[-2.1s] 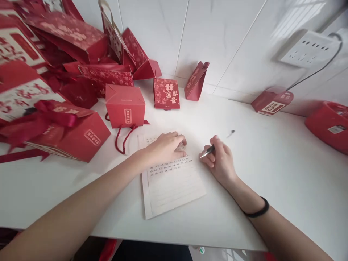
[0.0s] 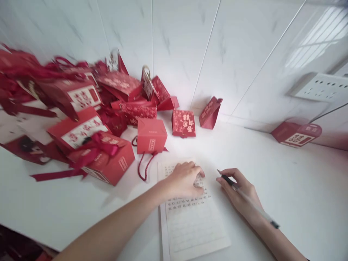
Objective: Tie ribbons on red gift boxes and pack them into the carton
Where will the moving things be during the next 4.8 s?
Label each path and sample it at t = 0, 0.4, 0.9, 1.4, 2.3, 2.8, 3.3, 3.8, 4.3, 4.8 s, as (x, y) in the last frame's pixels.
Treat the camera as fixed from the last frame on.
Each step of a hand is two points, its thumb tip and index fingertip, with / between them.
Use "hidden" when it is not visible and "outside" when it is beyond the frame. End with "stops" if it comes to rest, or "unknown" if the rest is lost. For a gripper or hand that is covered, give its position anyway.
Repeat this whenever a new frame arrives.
black and clear gel pen: (246, 198) (213, 197) (213, 197) (213, 197) (243, 179) (262, 168) (287, 170) stops
lined notebook with handwriting: (189, 208) (189, 208) (189, 208) (189, 208) (189, 208) (189, 208) (189, 208) (189, 208) (204, 223) (194, 204)
red gift box with ribbon bow and cord handle: (151, 136) (151, 136) (154, 132) (167, 121) (173, 135) (172, 130) (182, 133) (239, 162) (245, 158) (210, 171)
left hand: (203, 187)/(206, 180) (198, 169)/(203, 167) (159, 139)/(150, 122) (157, 120)/(152, 110) (162, 130)/(169, 129) (155, 131)/(166, 131) (166, 137)/(178, 137) (229, 189)/(218, 152) (201, 205)/(211, 194) (196, 146)/(190, 153)
right hand: (217, 177)/(221, 178) (223, 177)/(217, 162) (220, 179)/(215, 172) (219, 174)/(213, 168) unknown

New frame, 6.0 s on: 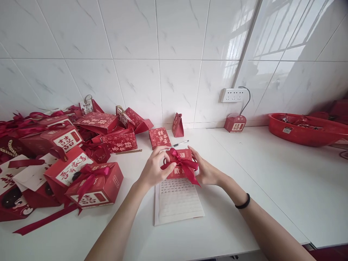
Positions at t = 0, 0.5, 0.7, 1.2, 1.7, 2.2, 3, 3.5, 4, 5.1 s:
left hand: (174, 164)/(170, 165) (174, 163)/(176, 171) (178, 167)/(178, 175) (178, 165)/(180, 172) (173, 160)/(173, 155) (169, 161)/(173, 156) (169, 156)/(170, 157) (169, 160)/(170, 159) (165, 156)/(164, 161) (172, 162)/(174, 152)
right hand: (188, 177)/(187, 146) (187, 178)/(186, 146) (189, 178)/(187, 146) (175, 182)/(175, 174) (177, 177)/(173, 176) (174, 179)/(173, 172) (174, 185)/(172, 173) (181, 179)/(173, 175) (184, 176)/(172, 176) (179, 176)/(175, 180)

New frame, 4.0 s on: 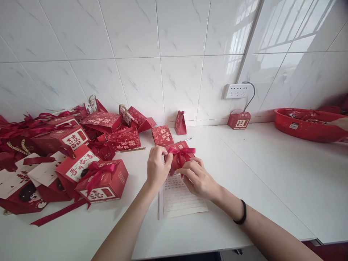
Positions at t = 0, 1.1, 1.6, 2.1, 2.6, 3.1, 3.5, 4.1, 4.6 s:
red gift box with ribbon bow and cord handle: (181, 157) (182, 160) (182, 162) stops
left hand: (168, 152)/(167, 158) (175, 159)/(176, 149) (183, 160)/(183, 161) (184, 160)/(183, 162) (184, 161)/(183, 162) (183, 161)/(183, 161) (182, 159)/(172, 152) (174, 151)/(171, 159) (169, 155)/(169, 162)
right hand: (187, 172)/(175, 172) (182, 173)/(178, 176) (178, 179)/(178, 184) (185, 179)/(184, 175) (195, 171)/(209, 177) (202, 188)/(215, 188) (189, 156)/(200, 165) (189, 160)/(198, 167) (193, 159)/(199, 166)

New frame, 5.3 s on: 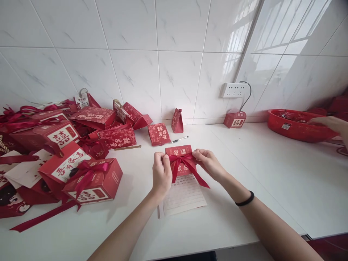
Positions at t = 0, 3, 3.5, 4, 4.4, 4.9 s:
red gift box with ribbon bow and cord handle: (180, 161) (185, 167) stops
left hand: (166, 155)/(166, 162) (184, 163)/(185, 164) stops

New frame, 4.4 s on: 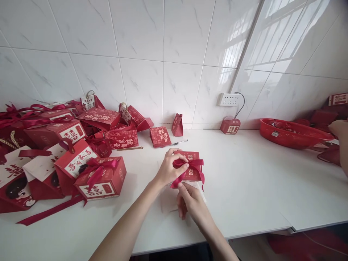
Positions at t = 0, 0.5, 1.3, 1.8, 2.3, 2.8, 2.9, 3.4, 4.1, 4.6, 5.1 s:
red gift box with ribbon bow and cord handle: (188, 166) (187, 166) (188, 166) (187, 166) (187, 165) (186, 164) (187, 164) (187, 165) (193, 200) (187, 237) (186, 243)
left hand: (187, 164)/(187, 164) (186, 164)/(187, 164) (187, 163)/(188, 164) (187, 163)/(188, 163) (188, 163)/(188, 163) (187, 162)/(182, 156) (186, 161)/(180, 157) (178, 160)/(182, 155) (175, 181)/(175, 186) (177, 230)/(174, 231) (165, 231)/(169, 243)
right hand: (178, 180)/(177, 196) (176, 183)/(180, 195) (173, 186)/(174, 196) (208, 173)/(206, 186) (201, 183)/(209, 198) (193, 154)/(203, 166) (191, 154)/(201, 164) (197, 158)/(199, 168) (205, 184)/(207, 198) (201, 220)/(205, 228) (202, 227)/(203, 236)

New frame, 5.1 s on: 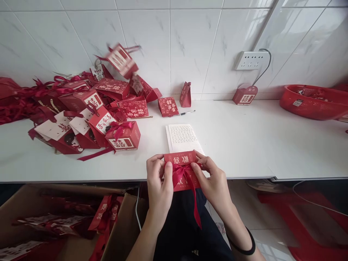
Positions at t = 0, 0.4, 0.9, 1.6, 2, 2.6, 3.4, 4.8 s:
red gift box with ribbon bow and cord handle: (182, 170) (183, 170) (183, 169) (183, 168) (184, 172) (187, 173) (190, 174) (190, 173)
left hand: (167, 163)/(170, 170) (169, 161)/(172, 169) (166, 164)/(171, 171) (165, 165)/(171, 169) (166, 169)/(171, 175) (167, 167)/(171, 174) (186, 193)/(193, 200) (181, 193)/(190, 199)
right hand: (194, 163)/(194, 169) (195, 162)/(197, 170) (197, 159)/(199, 169) (198, 158)/(202, 170) (198, 161)/(203, 174) (198, 193)/(203, 153) (194, 190)/(212, 149) (194, 190)/(212, 148)

